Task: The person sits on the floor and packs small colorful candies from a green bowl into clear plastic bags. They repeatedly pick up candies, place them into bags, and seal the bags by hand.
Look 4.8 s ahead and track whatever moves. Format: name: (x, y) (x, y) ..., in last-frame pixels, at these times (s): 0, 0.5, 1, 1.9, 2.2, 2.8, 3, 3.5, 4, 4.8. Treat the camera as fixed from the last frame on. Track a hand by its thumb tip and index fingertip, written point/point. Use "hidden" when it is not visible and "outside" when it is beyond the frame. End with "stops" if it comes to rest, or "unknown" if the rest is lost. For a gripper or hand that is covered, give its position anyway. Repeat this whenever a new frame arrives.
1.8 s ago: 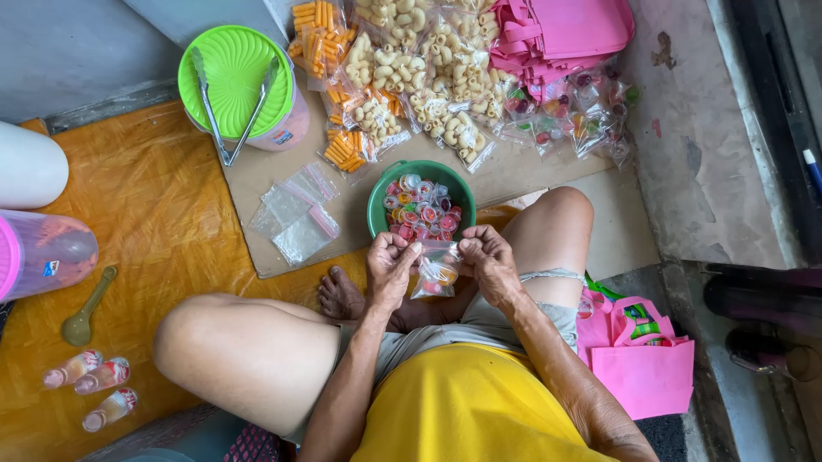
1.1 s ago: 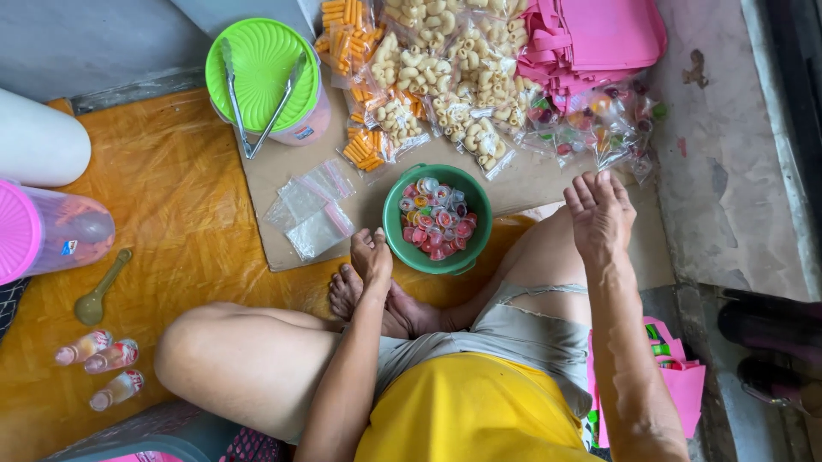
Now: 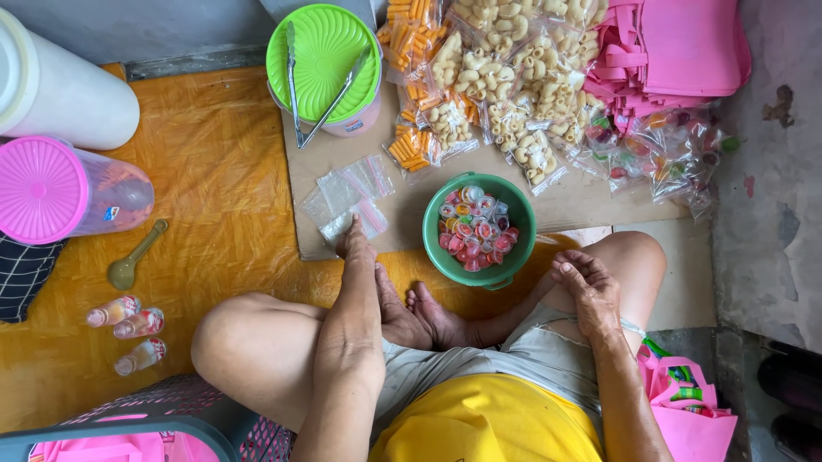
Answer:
clear plastic zip bag: (338, 228) (342, 228) (486, 245) (492, 265) (511, 242) (429, 254) (425, 235) (420, 246) (432, 242) (443, 243)
left hand: (357, 212)/(355, 227) (351, 218)/(350, 224) (476, 258)/(470, 251) (490, 275)/(490, 271) (483, 261)/(473, 274) (431, 240)/(438, 236) (448, 239)/(440, 230) (433, 237)/(430, 238) (457, 237)/(446, 237) (454, 235)/(440, 223)
right hand: (564, 265)/(567, 253) (534, 270)/(537, 258) (486, 241)/(488, 249) (499, 269)/(497, 256) (525, 256)/(520, 244) (484, 250)/(482, 243) (502, 228)/(501, 220) (488, 255)/(479, 257) (477, 264)/(462, 266) (475, 254)/(472, 253)

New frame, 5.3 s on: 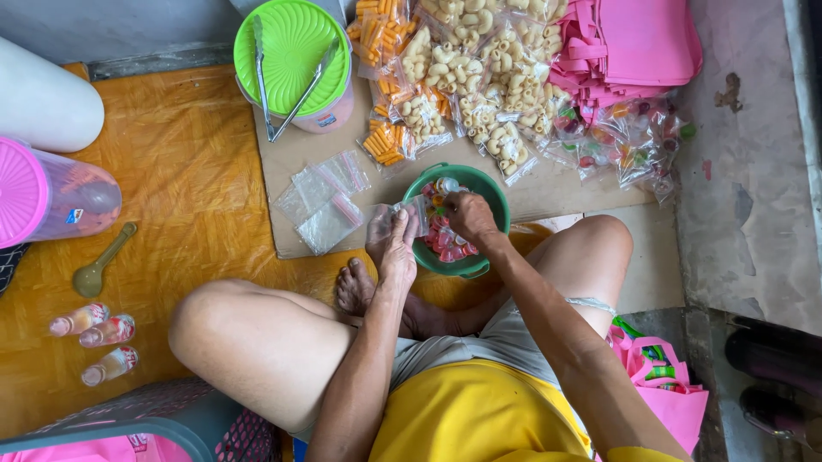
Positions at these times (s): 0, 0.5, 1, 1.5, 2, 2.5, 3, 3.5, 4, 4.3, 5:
green jelly candy: hidden hidden hidden hidden (440, 219) (417, 232) (410, 232) (410, 231) (411, 233) (412, 233) (422, 237)
white jelly candy: hidden hidden hidden hidden hidden hidden hidden hidden hidden (452, 222) (434, 224)
left hand: (406, 209)/(387, 206) (395, 209)/(381, 209) (396, 213)/(387, 209) (397, 212)/(388, 209) (396, 213)/(390, 207) (405, 215)/(395, 208) (406, 213)/(398, 206) (397, 213)/(397, 208) (399, 215)/(401, 210) (398, 214)/(401, 210) (416, 216)/(416, 213)
right hand: (446, 208)/(442, 208) (433, 221)/(431, 215) (434, 245)/(435, 225) (440, 254)/(436, 230) (434, 225)/(438, 212) (427, 236)/(427, 229) (440, 219)/(431, 210) (445, 220)/(451, 217) (442, 224)/(459, 218) (453, 225)/(456, 204) (439, 234)/(442, 223)

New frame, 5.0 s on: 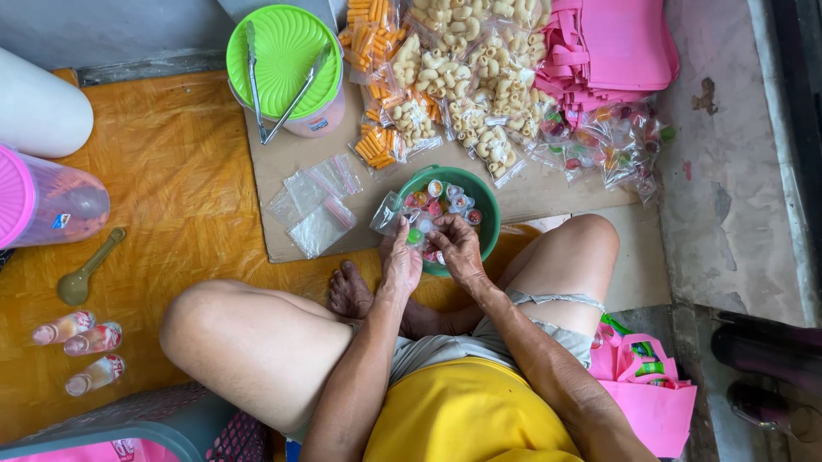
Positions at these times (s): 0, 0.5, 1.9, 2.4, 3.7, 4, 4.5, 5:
clear plastic zip bag: (398, 218) (403, 224) (401, 224) (442, 224) (443, 241) stops
dark red jelly candy: hidden (405, 223) (390, 224) (443, 237) (443, 258) (446, 258) (445, 260) hidden
green jelly candy: (414, 236) (422, 238) hidden (464, 230) (451, 242) stops
white jelly candy: (425, 223) (428, 224) (410, 219) hidden (434, 242) (436, 244) (436, 245) hidden
left hand: (408, 216)/(407, 213) (426, 218)/(414, 213) (419, 216)/(408, 210) (406, 210)/(416, 205) (430, 224)/(431, 226) (434, 224)/(435, 228) (433, 225)/(434, 227) (438, 232)/(418, 216)
right hand: (430, 233)/(433, 223) (438, 229)/(428, 221) (427, 236)/(418, 237) (468, 213)/(474, 209) (454, 225)/(465, 213) stops

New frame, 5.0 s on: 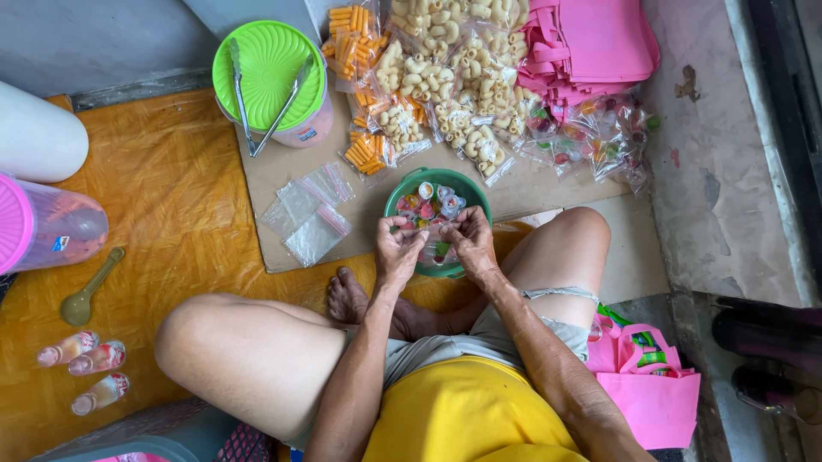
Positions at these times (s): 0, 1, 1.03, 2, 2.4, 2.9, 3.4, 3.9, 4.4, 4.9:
clear plastic zip bag: (435, 244) (430, 243) (430, 244) (601, 115) stops
clear plastic zip bag: hidden hidden hidden hidden (303, 247) (377, 204) (427, 244) (430, 249) (427, 229) (379, 234)
left hand: (428, 233)/(407, 219) (412, 224)/(404, 223) (413, 223)/(405, 222) (331, 212)/(324, 218) (309, 236)/(320, 229) (377, 192)/(374, 192) (431, 236)/(421, 242) (415, 254)/(416, 246) (426, 220)/(422, 238) (390, 224)/(383, 222)
right hand: (441, 229)/(455, 219) (430, 250)/(428, 233) (432, 249)/(432, 236) (560, 206)/(558, 199) (552, 205)/(550, 198) (437, 223)/(433, 221) (418, 258)/(422, 237) (444, 248)/(436, 233) (449, 233)/(442, 216) (432, 259)/(433, 253)

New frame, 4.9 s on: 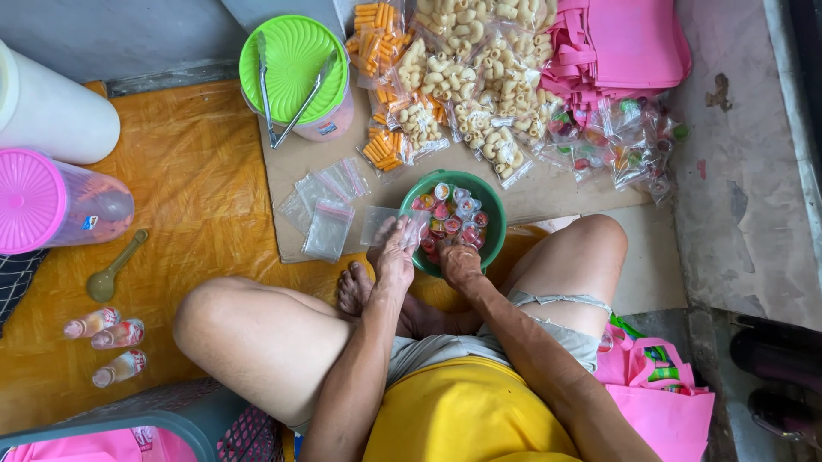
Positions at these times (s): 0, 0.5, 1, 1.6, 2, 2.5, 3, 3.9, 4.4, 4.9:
clear plastic zip bag: (390, 228) (395, 233) (410, 229) (388, 229) (393, 229) (389, 229) (394, 227) (402, 228) (393, 227) (403, 225)
pink jelly candy: hidden hidden (433, 233) hidden hidden hidden hidden hidden hidden (404, 226)
left hand: (402, 219)/(396, 217) (399, 222)/(394, 226) (423, 221)/(411, 222) (399, 215)/(395, 218) (398, 216)/(400, 219) (395, 216)/(397, 220) (399, 216)/(401, 218) (410, 218)/(401, 215) (399, 219)/(393, 218) (413, 218)/(405, 214)
right hand: (442, 256)/(444, 251) (455, 255)/(453, 248) (437, 241)/(438, 234) (450, 251)/(445, 228) (451, 247)/(436, 236) (438, 249)/(433, 236) (442, 227)/(445, 210) (432, 229)/(426, 228) (442, 198)/(441, 193) (432, 229)/(436, 212)

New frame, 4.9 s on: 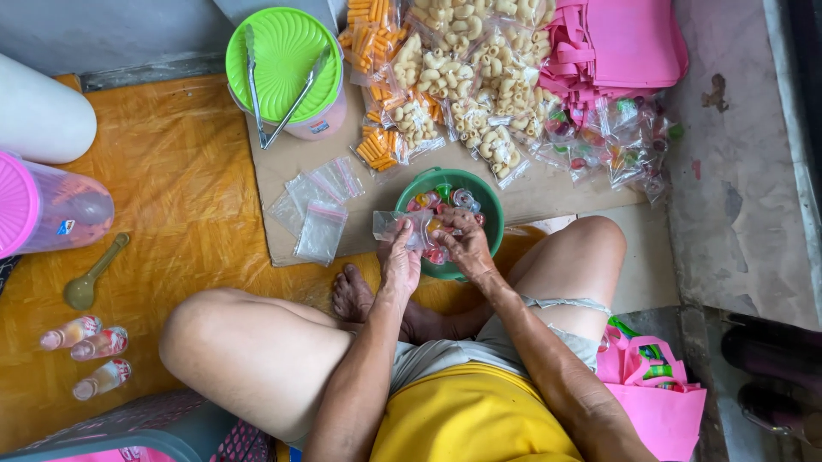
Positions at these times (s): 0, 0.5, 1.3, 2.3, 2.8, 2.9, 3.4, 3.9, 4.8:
clear plastic zip bag: (401, 228) (412, 232) (410, 233) (420, 234) (411, 230) (411, 229) (404, 228) (417, 229) (442, 240)
orange jelly candy: (434, 226) (444, 230) (416, 230) (423, 231) (411, 224) (411, 224) (405, 222) (420, 224) hidden
left hand: (411, 221)/(403, 217) (434, 225)/(421, 216) (422, 222)/(422, 220) (431, 227)/(418, 213) (419, 222)/(408, 212) (421, 222)/(409, 211) (415, 221)/(401, 212) (431, 220)/(416, 208) (439, 223)/(438, 232)
right hand: (432, 233)/(435, 216) (443, 235)/(438, 235) (428, 245)/(424, 248) (429, 240)/(431, 240) (473, 216)/(473, 226) (494, 206)/(483, 239) (484, 210)/(475, 223) (440, 230)/(443, 232) (440, 234)/(447, 238)

